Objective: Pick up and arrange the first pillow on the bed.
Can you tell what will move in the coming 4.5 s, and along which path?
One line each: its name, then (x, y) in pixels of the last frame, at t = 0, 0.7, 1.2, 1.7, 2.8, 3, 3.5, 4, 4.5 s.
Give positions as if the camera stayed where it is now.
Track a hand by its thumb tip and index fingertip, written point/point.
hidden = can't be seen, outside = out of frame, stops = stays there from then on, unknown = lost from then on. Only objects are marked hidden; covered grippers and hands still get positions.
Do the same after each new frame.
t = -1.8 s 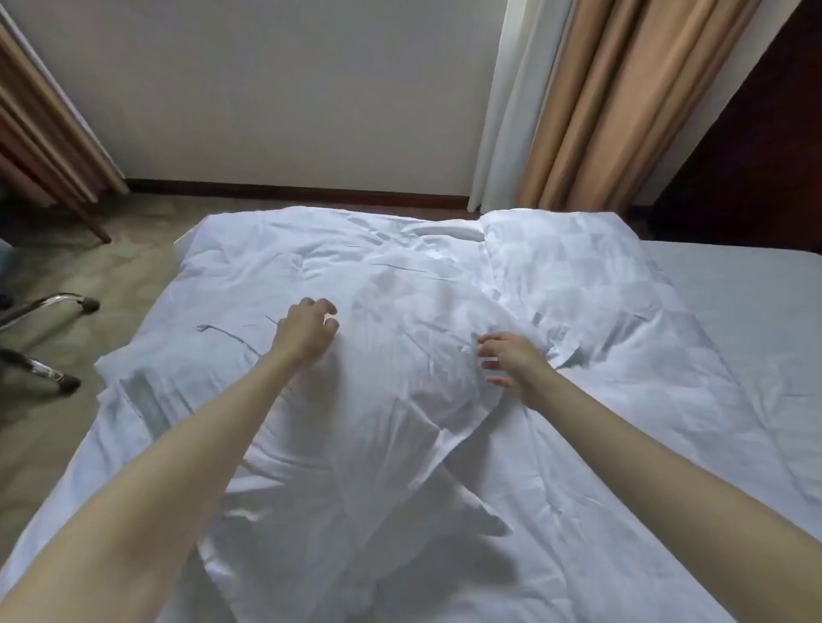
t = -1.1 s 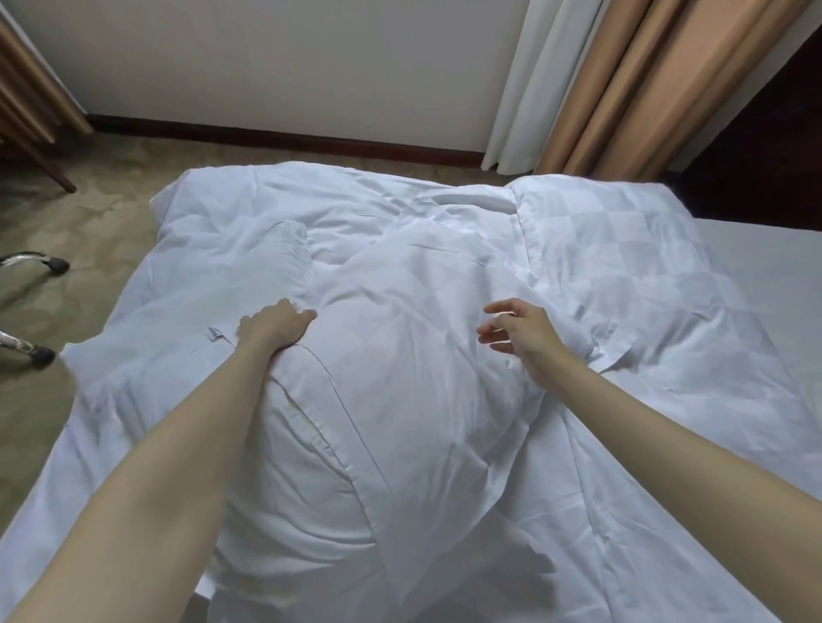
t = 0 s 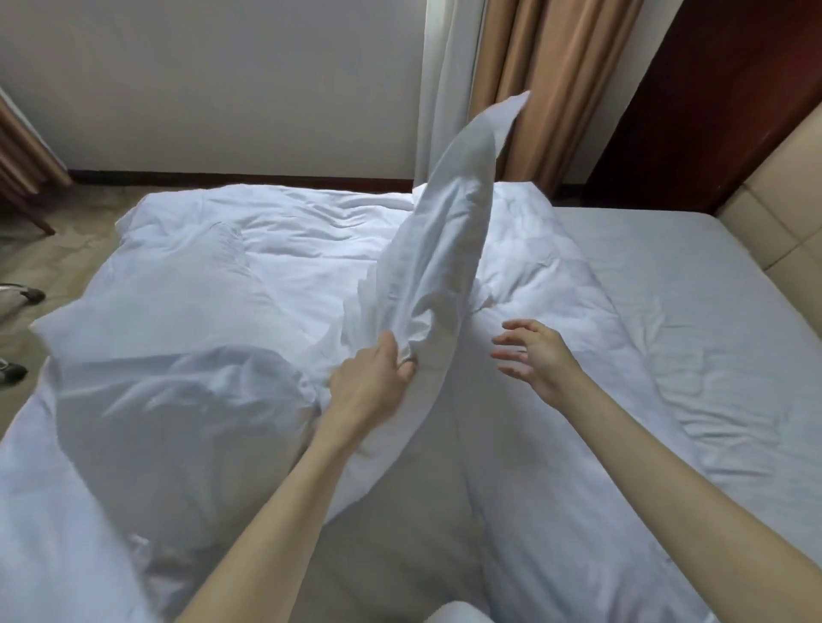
white pillow with flanged case: (405, 315) (507, 492) (484, 447) (482, 428) (800, 581) (810, 580) outside outside outside
left hand: (410, 357)/(386, 360) (454, 441)/(443, 425) (417, 392)/(384, 373) (419, 381)/(389, 394) (644, 451)/(609, 459) (643, 439)/(609, 448) (644, 400)/(631, 411) (775, 389)/(743, 396) outside
right hand: (503, 336)/(500, 328) (585, 483)/(590, 491) (555, 453)/(577, 491) (546, 432)/(557, 463) outside outside outside outside outside

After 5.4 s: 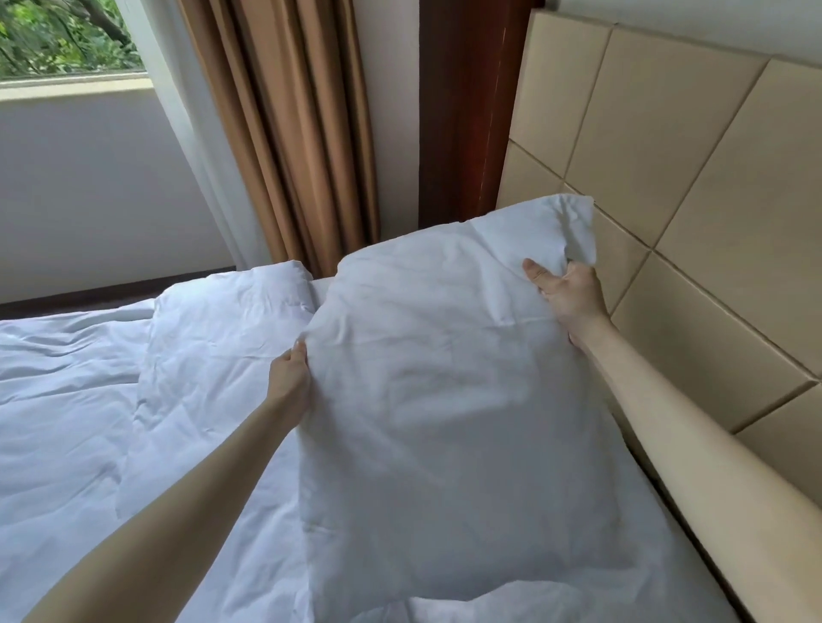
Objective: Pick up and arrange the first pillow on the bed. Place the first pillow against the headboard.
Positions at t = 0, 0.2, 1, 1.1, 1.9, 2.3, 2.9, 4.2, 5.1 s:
white pillow with flanged case: (456, 411) (456, 397) (430, 429) (428, 431) (474, 296) (516, 255) (516, 269) (525, 303) (531, 245)
left hand: (298, 336)/(312, 347) (320, 334)/(330, 347) (342, 386)/(342, 394) (342, 388)/(335, 388) (374, 294)/(383, 301) (405, 259)/(419, 260) (420, 289)/(434, 289) (420, 284)/(434, 289) (415, 250)/(423, 241)
right hand: (521, 258)/(529, 272) (511, 255)/(512, 256) (483, 339)/(501, 359) (470, 347)/(473, 363) (500, 209)/(503, 206) (508, 193)/(529, 163) (563, 242)/(563, 230) (519, 244)/(530, 244) (526, 147)/(514, 138)

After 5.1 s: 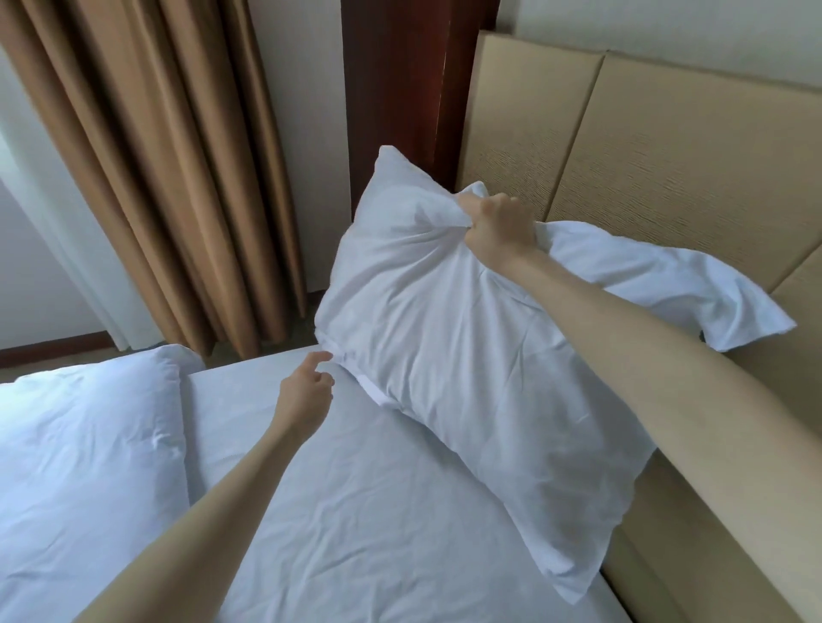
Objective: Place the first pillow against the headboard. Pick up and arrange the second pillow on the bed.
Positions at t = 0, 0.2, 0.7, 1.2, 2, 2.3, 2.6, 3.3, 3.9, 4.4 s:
white pillow with flanged case: (495, 347) (493, 327) (468, 370) (469, 368) (495, 369) stops
left hand: (317, 377)/(334, 356) (327, 371)/(342, 356) (341, 394)/(354, 387) (360, 399)/(372, 394) (357, 411)/(369, 412) (372, 403)/(386, 405) (393, 449)/(420, 447) unknown
right hand: (487, 220)/(468, 204) (504, 191)/(484, 171) (491, 321)/(526, 280) (534, 343)/(541, 348) (625, 323)/(634, 330) (659, 347)/(647, 346) (666, 377)/(663, 384) outside unknown

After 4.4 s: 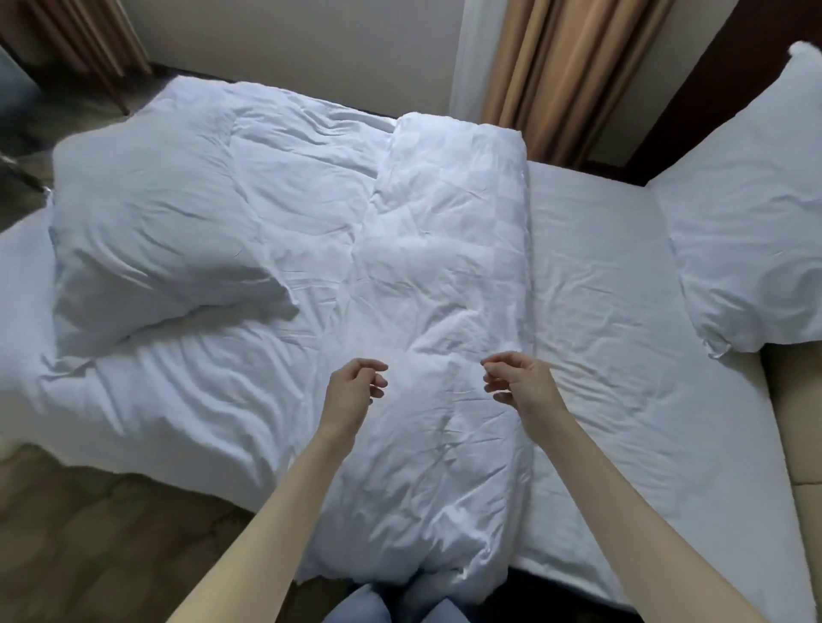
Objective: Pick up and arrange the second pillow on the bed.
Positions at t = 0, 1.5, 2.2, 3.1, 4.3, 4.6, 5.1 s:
white pillow with faint checks: (157, 231) (157, 231) (163, 229) (185, 246) (378, 337) (463, 369) (479, 380)
left hand: (368, 377)/(388, 371) (77, 194)/(80, 196) (75, 203)/(60, 229) (101, 216)/(105, 227) (278, 265)/(277, 272) (359, 283)/(366, 287) (397, 300)/(392, 323)
right hand: (485, 369)/(482, 366) (185, 169)/(189, 162) (193, 175)/(233, 194) (224, 195)/(231, 206) (478, 264)/(485, 298) (583, 302)/(588, 339) (584, 330)/(586, 363)

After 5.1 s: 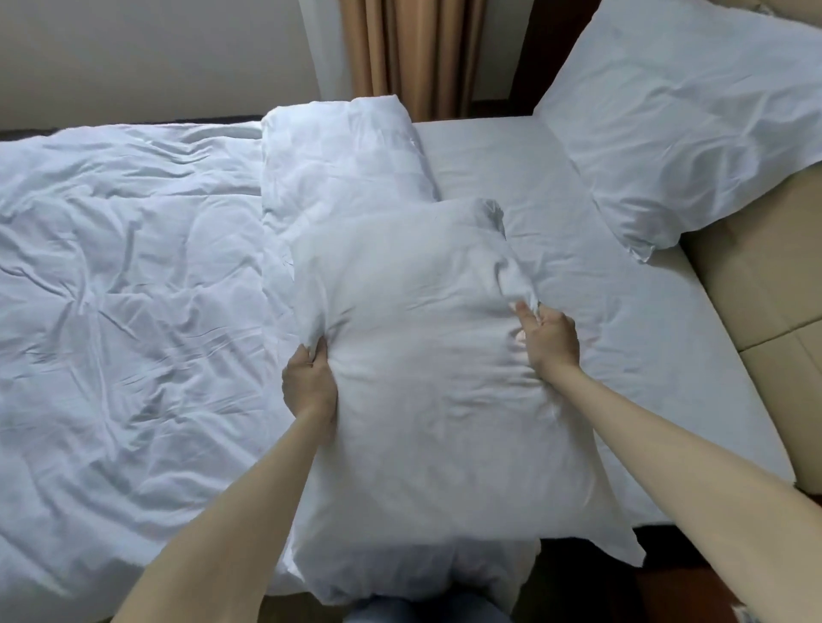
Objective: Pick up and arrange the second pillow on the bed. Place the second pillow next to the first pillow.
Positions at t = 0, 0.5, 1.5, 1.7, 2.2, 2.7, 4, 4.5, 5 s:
white pillow with faint checks: (437, 385) (428, 362) (673, 312) (768, 277) outside (804, 312) outside outside outside
left hand: (320, 338)/(324, 363) (330, 327)/(318, 341) (532, 289)/(532, 292) (598, 269)/(608, 263) (700, 253)/(693, 262) (670, 270)/(675, 272) (665, 277)/(676, 288) (703, 300)/(712, 313) (695, 286)/(697, 293)
right hand: (521, 299)/(534, 333) (495, 293)/(507, 313) (751, 206)/(798, 228) outside outside outside outside outside outside

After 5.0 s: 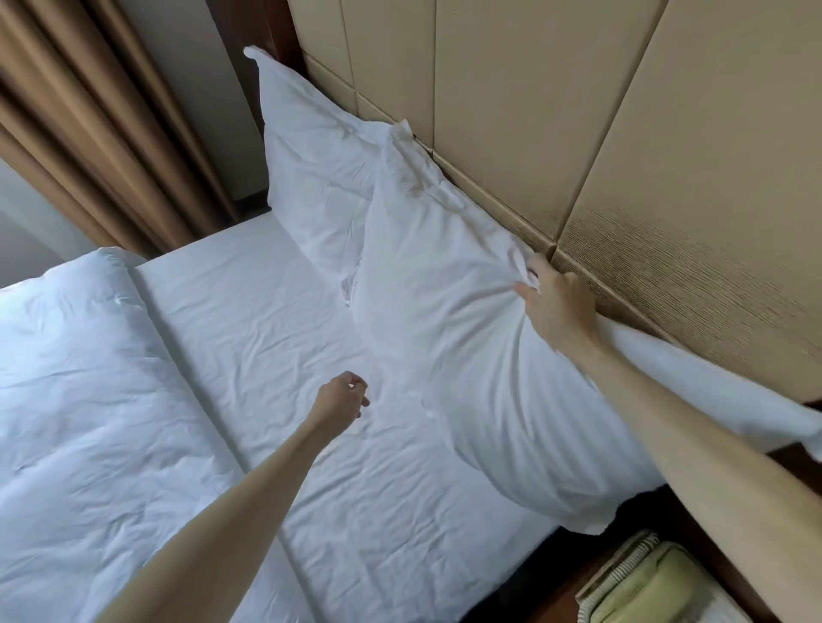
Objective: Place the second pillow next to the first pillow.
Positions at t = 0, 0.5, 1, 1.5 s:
white pillow with faint checks: (507, 340) (511, 362) (515, 368) (500, 386)
left hand: (354, 387)/(366, 388) (365, 386)/(376, 390) (376, 404)/(386, 413) (313, 430)/(327, 442)
right hand: (519, 283)/(532, 278) (554, 307)/(577, 312) (551, 359)/(561, 342) (588, 375)/(601, 379)

